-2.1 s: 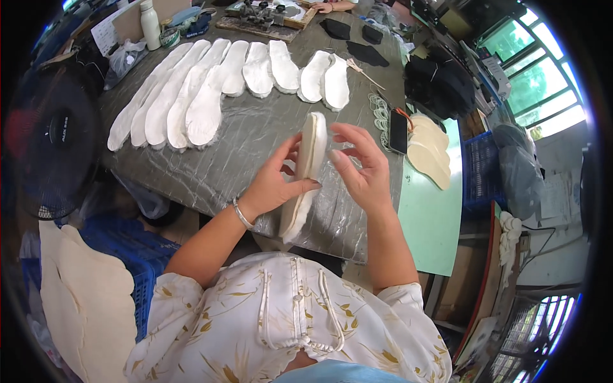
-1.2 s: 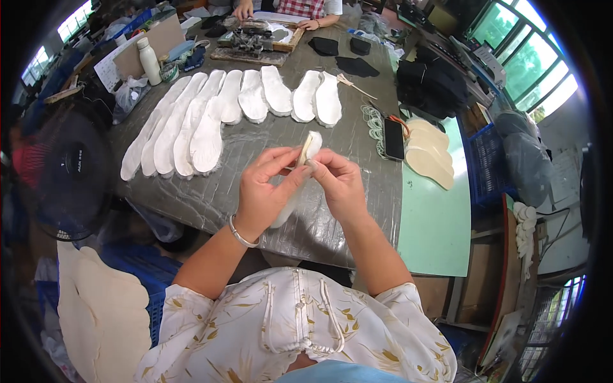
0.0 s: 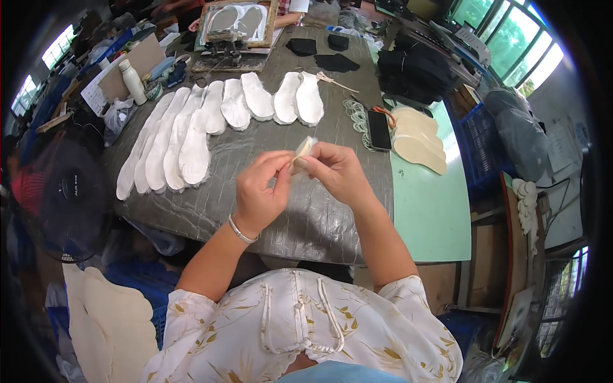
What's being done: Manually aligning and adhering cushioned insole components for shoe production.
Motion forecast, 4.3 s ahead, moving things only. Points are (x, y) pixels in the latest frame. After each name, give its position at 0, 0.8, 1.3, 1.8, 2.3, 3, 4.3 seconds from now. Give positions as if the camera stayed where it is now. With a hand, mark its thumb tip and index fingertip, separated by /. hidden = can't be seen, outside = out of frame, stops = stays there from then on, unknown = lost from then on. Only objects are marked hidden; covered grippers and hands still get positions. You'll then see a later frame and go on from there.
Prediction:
white fleece insole: (306, 158) (289, 203) (297, 191) (296, 214) (284, 218) (292, 227) (281, 197)
beige foam insole: (301, 151) (289, 163) (258, 156) (274, 159) (263, 155) (259, 156) (286, 147)
left hand: (289, 166)/(291, 158) (283, 150)/(283, 163) (230, 122)/(242, 127) (244, 126)/(256, 130) (235, 123)/(239, 133) (219, 116)/(227, 124) (281, 141)/(278, 141)
right hand: (298, 163)/(303, 166) (303, 169)/(302, 177) (330, 208)/(321, 185) (328, 249)/(308, 179) (310, 243)/(300, 239) (322, 242)/(311, 234) (313, 171)/(309, 163)

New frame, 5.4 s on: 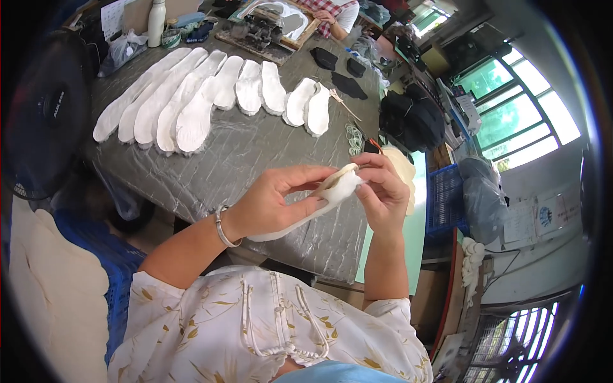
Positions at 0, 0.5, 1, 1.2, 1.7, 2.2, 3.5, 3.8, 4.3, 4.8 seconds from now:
white fleece insole: (324, 199) (334, 192) (317, 191) (314, 197) (314, 203) (297, 190) (297, 190) (290, 186) (289, 186) (292, 192)
beige foam insole: (335, 178) (337, 175) (320, 175) (317, 179) (314, 185) (310, 180) (302, 178) (295, 177) (293, 179) (295, 183)
left hand: (321, 202)/(337, 173) (320, 198)/(332, 174) (297, 192)/(306, 176) (295, 195)/(301, 177) (290, 201)/(293, 183) (266, 166)/(273, 150) (253, 158)/(261, 139) (259, 160)/(266, 144) (258, 164)/(267, 152) (247, 158)/(251, 141)
right hand: (353, 187)/(354, 178) (356, 191)/(357, 183) (337, 188)/(342, 178) (335, 192)/(342, 181) (334, 195)/(344, 187) (328, 201)/(336, 185) (329, 203)/(332, 191) (317, 211)/(323, 206) (316, 208)/(324, 206) (315, 217)/(325, 202)

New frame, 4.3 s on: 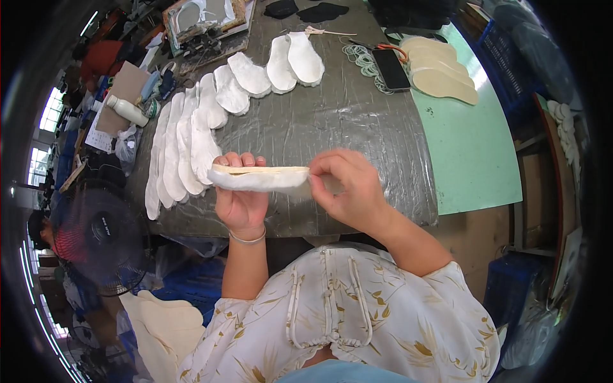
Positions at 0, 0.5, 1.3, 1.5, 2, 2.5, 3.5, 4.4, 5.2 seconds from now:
white fleece insole: (263, 180) (274, 181) (315, 157) (322, 152) (300, 141) (298, 142) (280, 132) (276, 119) (291, 107)
beige foam insole: (263, 169) (273, 170) (309, 162) (315, 160) (297, 156) (295, 155) (270, 146) (271, 136) (299, 153)
left hand: (219, 183)/(224, 165) (210, 184)/(205, 167) (232, 122)/(274, 109) (281, 127)/(307, 117) (267, 125)/(263, 128) (274, 128)/(257, 132) (250, 149)/(262, 138) (262, 150)/(273, 141) (286, 155)/(284, 146)
right hand: (315, 178)/(319, 173) (325, 186)/(324, 164) (347, 157)/(336, 159) (343, 161)/(331, 165) (351, 177)/(349, 153) (323, 177)/(327, 156) (314, 174)/(318, 161) (298, 170)/(305, 160) (305, 142)/(312, 135)

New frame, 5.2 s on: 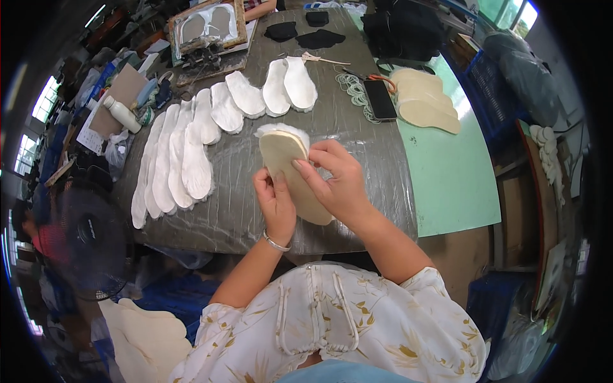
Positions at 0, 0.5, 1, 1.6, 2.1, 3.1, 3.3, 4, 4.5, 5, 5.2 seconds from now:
white fleece insole: (287, 131) (296, 165) (308, 192) (316, 198) (294, 204) (310, 212) (308, 190) (335, 196) (307, 208) (313, 189) (322, 189)
beige foam insole: (292, 175) (300, 177) (309, 199) (316, 205) (294, 209) (310, 220) (310, 203) (327, 182) (310, 185) (314, 180) (323, 182)
left hand: (279, 176)/(276, 167) (293, 186)/(284, 179) (305, 205)/(302, 199) (314, 212)/(309, 200) (291, 218)/(280, 213) (281, 223)/(282, 214) (270, 218)/(270, 210) (308, 216)/(306, 186) (303, 223)/(295, 187) (274, 201)/(278, 184) (289, 196)/(296, 184)
right hand: (300, 166)/(306, 160) (337, 169)/(337, 147) (339, 199)/(337, 167) (342, 205)/(343, 198) (318, 214)/(311, 193) (349, 215)/(339, 201) (353, 199)/(350, 199) (276, 199)/(282, 169) (325, 199)/(331, 165) (354, 182)/(355, 177) (354, 194)/(353, 173)

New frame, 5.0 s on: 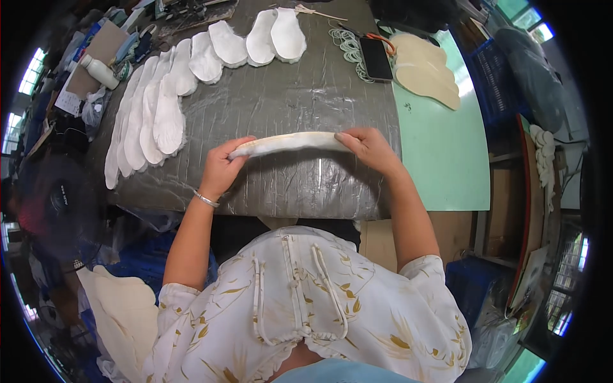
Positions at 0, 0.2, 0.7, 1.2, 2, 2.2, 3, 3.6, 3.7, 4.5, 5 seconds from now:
white fleece insole: (290, 145) (299, 145) (378, 122) (431, 74) hidden hidden hidden hidden hidden hidden hidden
beige foam insole: (290, 135) (300, 137) (384, 110) (436, 71) (424, 87) stops
white fleece insole: (168, 117) (168, 117) (168, 117) (168, 117) (168, 117) (168, 117) (168, 117) (161, 108) (159, 108) (148, 75) (139, 57)
left hand: (246, 156)/(251, 138) (262, 152)/(271, 138) (287, 155)/(290, 140) (288, 158)/(292, 152) (284, 161)/(289, 157) (290, 163)/(293, 151) (179, 161)/(170, 153) (171, 153)/(160, 145) (172, 155)/(163, 147) (186, 107)/(177, 96) (198, 101)/(190, 96)
right hand: (337, 140)/(338, 136) (335, 154)/(336, 130) (404, 138)/(396, 120) (447, 98)/(445, 81) (416, 99)/(422, 86) (412, 83)/(416, 80) (245, 93)/(246, 90) (172, 125)/(172, 121) (171, 120)/(171, 117) (134, 70)/(137, 65) (122, 42)/(126, 36)

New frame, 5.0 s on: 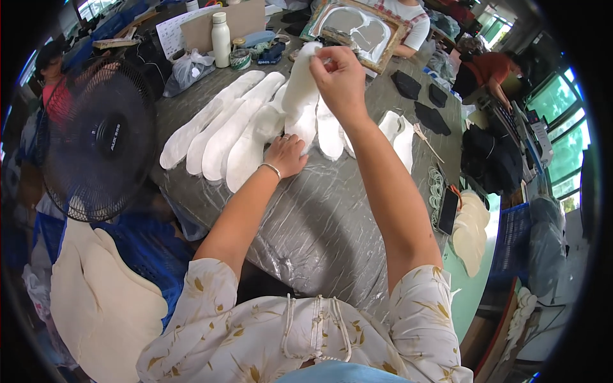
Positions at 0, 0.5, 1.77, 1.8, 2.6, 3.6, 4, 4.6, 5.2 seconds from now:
white fleece insole: (302, 84) (322, 154) (356, 244) (355, 244) (349, 266) (343, 270) (340, 276) stops
left hand: (304, 157)/(300, 147) (279, 179)/(278, 167) (308, 216)/(305, 212) (308, 218)/(305, 214) (282, 239)/(280, 230) (298, 270)/(301, 257) (274, 273)/(270, 260) (98, 305)/(93, 301) unknown
right hand: (312, 60)/(317, 56) (346, 183)/(345, 179) (403, 271)/(400, 272) (400, 269)/(396, 271) (394, 289)/(390, 289) (386, 285)/(389, 280) (374, 280)/(375, 276) (247, 291)/(243, 288) (274, 281)/(270, 276)

